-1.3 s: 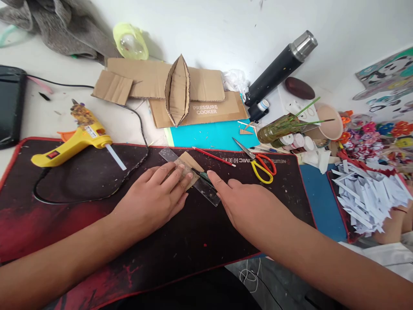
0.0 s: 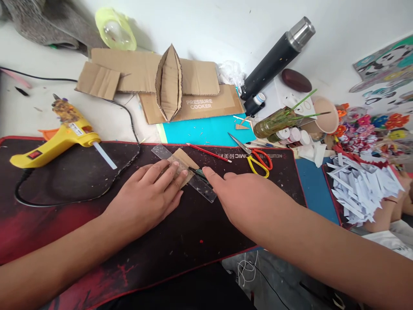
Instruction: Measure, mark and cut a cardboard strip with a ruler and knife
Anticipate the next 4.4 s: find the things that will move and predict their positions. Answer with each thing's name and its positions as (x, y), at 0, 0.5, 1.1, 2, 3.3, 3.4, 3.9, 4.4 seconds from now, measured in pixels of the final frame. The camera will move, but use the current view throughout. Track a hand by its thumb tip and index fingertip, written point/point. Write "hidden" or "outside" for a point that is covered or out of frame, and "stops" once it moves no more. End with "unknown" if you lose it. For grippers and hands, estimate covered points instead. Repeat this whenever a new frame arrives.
small rectangular cardboard piece: (183, 163) (182, 163) (180, 170) (155, 192) (171, 170) (173, 170) (175, 173) (184, 179)
clear plastic ruler: (185, 173) (185, 174) (189, 187) (144, 124) (189, 183) (187, 187) (175, 196) (192, 196)
dark green utility knife: (202, 174) (201, 173) (220, 172) (214, 203) (214, 203) (220, 186) (219, 178) (227, 178)
left hand: (179, 189)/(187, 174) (180, 189)/(187, 174) (184, 192)/(178, 173) (170, 178)/(160, 175) (173, 185)/(180, 174) (175, 190)/(179, 179) (167, 192)/(170, 175) (177, 195)/(184, 186)
right hand: (229, 197)/(205, 168) (227, 192)/(207, 166) (223, 179)/(216, 162) (208, 179)/(202, 169) (218, 185)/(217, 179) (214, 189)/(218, 175) (214, 191)/(208, 174) (227, 186)/(220, 170)

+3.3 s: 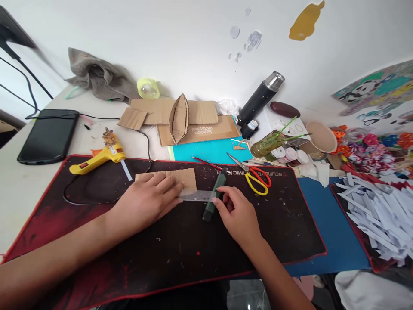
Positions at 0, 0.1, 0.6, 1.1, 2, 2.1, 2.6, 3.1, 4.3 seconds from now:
small rectangular cardboard piece: (176, 182) (177, 182) (178, 184) (185, 189) (188, 193) (191, 191) (191, 188) stops
clear plastic ruler: (190, 195) (189, 199) (177, 207) (192, 207) (169, 150) stops
dark green utility knife: (214, 195) (215, 196) (215, 189) (221, 188) (228, 199) (223, 201) (215, 196) (213, 196) (203, 188)
left hand: (176, 195)/(182, 186) (177, 199)/(181, 190) (170, 200)/(174, 187) (178, 203)/(185, 197) (184, 213)/(188, 198) (186, 210)/(188, 196) (190, 208)/(192, 193) stops
right hand: (215, 197)/(215, 192) (212, 201)/(216, 189) (212, 203)/(207, 187) (224, 199)/(218, 184) (231, 197)/(223, 192) (224, 200)/(218, 190) (222, 203)/(211, 186) (220, 204)/(209, 188) (227, 210)/(205, 185)

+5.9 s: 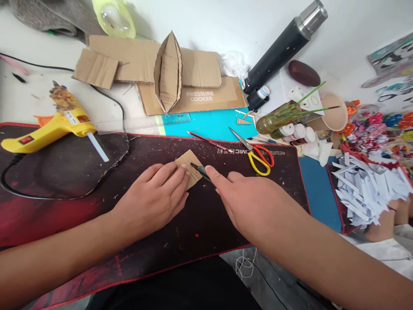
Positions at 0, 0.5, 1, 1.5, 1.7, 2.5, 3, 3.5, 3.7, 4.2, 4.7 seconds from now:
small rectangular cardboard piece: (189, 168) (190, 168) (190, 168) (190, 168) (190, 168) (190, 168) (191, 168) (190, 168) (190, 168) (188, 169) (160, 176)
dark green utility knife: (204, 172) (205, 174) (205, 174) (207, 176) (208, 178) (208, 178) (209, 179) (207, 178) (211, 179) (228, 183) (222, 161)
left hand: (187, 191)/(190, 175) (187, 191)/(190, 174) (187, 191)/(190, 175) (186, 191)/(191, 175) (185, 191)/(195, 177) (185, 191)/(193, 177) (186, 191)/(192, 178) (187, 191)/(191, 176) (188, 192)/(191, 176) (185, 191)/(191, 174) (164, 145)/(166, 138)
right hand: (232, 198)/(207, 168) (237, 200)/(207, 169) (239, 204)/(208, 172) (241, 210)/(210, 174) (242, 214)/(210, 176) (243, 212)/(211, 176) (239, 213)/(212, 176) (235, 205)/(211, 174) (234, 204)/(210, 174) (233, 192)/(218, 166) (220, 171)/(217, 170)

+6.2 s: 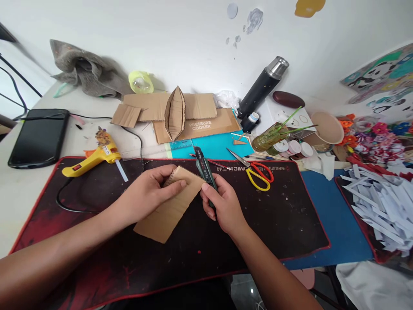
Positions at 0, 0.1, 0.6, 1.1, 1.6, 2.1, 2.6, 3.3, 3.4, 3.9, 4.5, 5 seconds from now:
small rectangular cardboard piece: (168, 207) (170, 193) (172, 191) (183, 187) stops
dark green utility knife: (206, 173) (205, 172) (217, 177) (212, 190) (211, 197) (208, 196) (203, 192) (201, 193) (201, 194) (203, 197) stops
left hand: (191, 182)/(185, 185) (182, 181)/(181, 181) (189, 210)/(190, 189) (189, 206)/(184, 183) (182, 201)/(184, 185) stops
right hand: (201, 182)/(203, 185) (202, 182)/(203, 183) (215, 186)/(212, 182) (215, 198)/(209, 184) (215, 206)/(205, 187) (214, 205)/(206, 187) (213, 206)/(205, 187) (217, 217)/(205, 191) (219, 217)/(206, 191) (220, 219)/(207, 194) stops

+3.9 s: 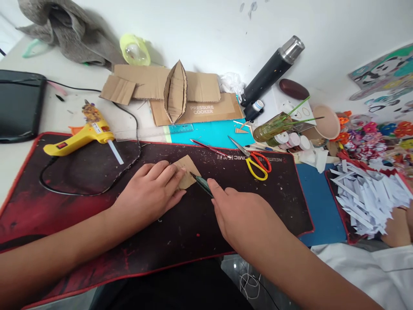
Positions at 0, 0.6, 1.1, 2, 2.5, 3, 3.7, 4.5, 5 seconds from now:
right hand: (220, 206)/(207, 181) (218, 205)/(208, 183) (218, 206)/(208, 183) (214, 203)/(207, 182) (215, 204)/(208, 183) (213, 199)/(206, 177) (212, 195)/(203, 174) (219, 204)/(202, 176) (219, 205)/(206, 181)

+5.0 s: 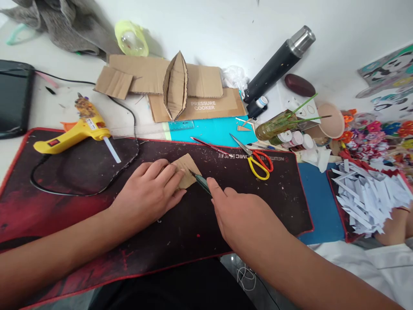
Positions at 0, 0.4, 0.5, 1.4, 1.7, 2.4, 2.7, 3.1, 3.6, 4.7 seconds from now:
right hand: (220, 206)/(207, 180) (220, 205)/(211, 183) (220, 205)/(211, 183) (213, 194)/(206, 174) (212, 193)/(205, 173) (223, 201)/(202, 173) (222, 203)/(203, 175) (220, 203)/(206, 177) (222, 206)/(210, 182) (215, 195)/(208, 174)

